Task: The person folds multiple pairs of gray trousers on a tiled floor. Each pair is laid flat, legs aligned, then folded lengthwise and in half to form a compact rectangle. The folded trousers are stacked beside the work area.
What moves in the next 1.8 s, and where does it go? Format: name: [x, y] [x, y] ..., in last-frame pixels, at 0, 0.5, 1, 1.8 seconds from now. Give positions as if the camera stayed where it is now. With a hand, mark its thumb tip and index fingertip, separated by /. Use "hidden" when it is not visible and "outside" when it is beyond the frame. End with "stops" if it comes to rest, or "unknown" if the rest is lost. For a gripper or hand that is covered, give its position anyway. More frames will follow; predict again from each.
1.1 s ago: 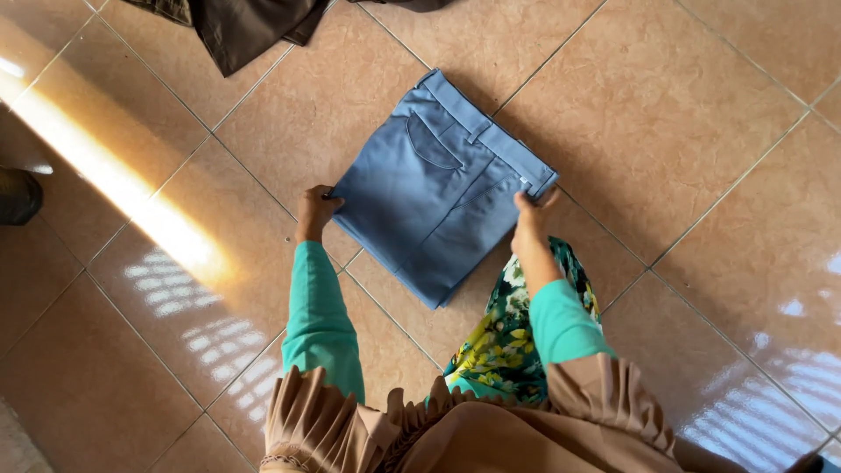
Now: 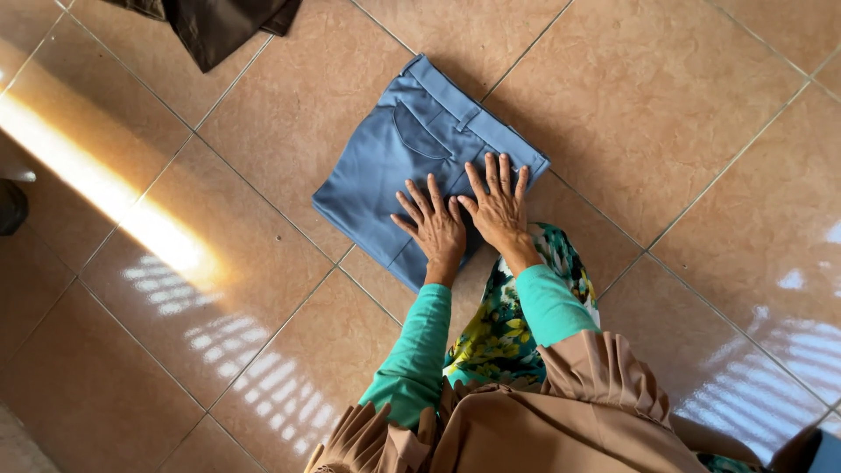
left hand: [453, 200]/[429, 176] [513, 193]/[492, 164] [563, 192]/[549, 160] [746, 318]/[760, 282]
right hand: [459, 198]/[468, 164] [528, 187]/[551, 153] [579, 197]/[609, 167] [783, 341]/[840, 348]

